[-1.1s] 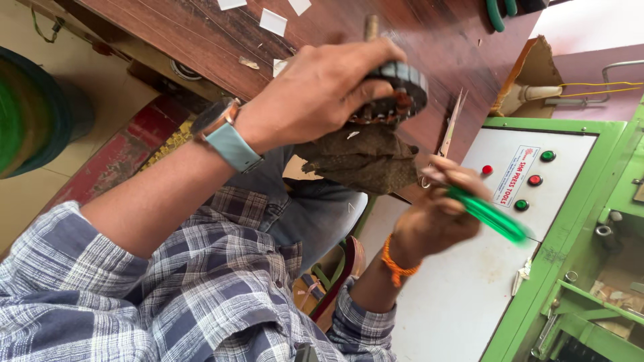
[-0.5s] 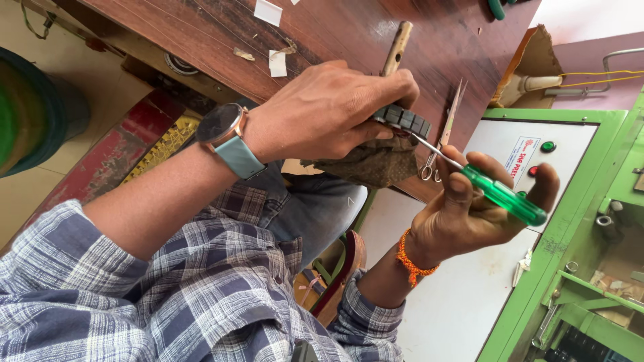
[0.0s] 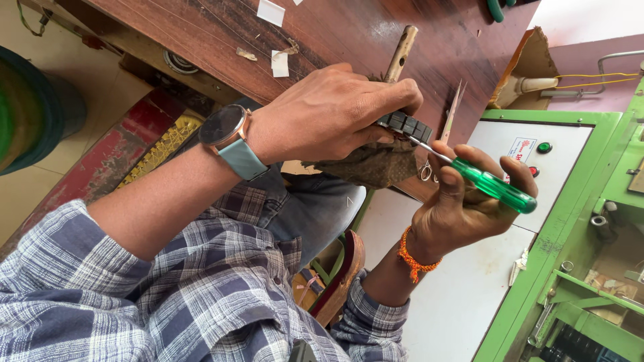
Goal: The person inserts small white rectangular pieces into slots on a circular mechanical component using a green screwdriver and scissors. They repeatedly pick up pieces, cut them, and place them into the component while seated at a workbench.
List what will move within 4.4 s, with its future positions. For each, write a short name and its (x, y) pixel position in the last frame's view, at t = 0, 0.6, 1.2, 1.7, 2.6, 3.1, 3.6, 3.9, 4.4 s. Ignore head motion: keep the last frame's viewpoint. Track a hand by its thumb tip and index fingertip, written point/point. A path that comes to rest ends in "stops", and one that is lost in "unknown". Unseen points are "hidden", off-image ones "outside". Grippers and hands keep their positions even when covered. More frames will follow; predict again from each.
round slotted motor stator with shaft: (396, 123) (408, 107) (411, 123) (398, 110) (409, 136) (396, 131) (409, 126) stops
green-handled screwdriver: (475, 176) (461, 182) (480, 163) (498, 196) (482, 188) (472, 183) (449, 185) (485, 169) (484, 197)
left hand: (386, 139)/(407, 104) (402, 118)/(420, 86) (401, 123)/(425, 100) (391, 123)/(413, 85) (410, 144)/(439, 122) (394, 145)/(420, 107) (401, 136)/(418, 104) (404, 132)/(416, 102) (399, 134)/(414, 103)
right hand: (449, 162)/(507, 162) (441, 161)/(474, 169) (448, 148)/(487, 149) (468, 180)/(497, 173) (459, 180)/(528, 174) (443, 171)/(481, 166) (424, 162)/(448, 165) (452, 155)/(474, 155) (459, 182)/(483, 176)

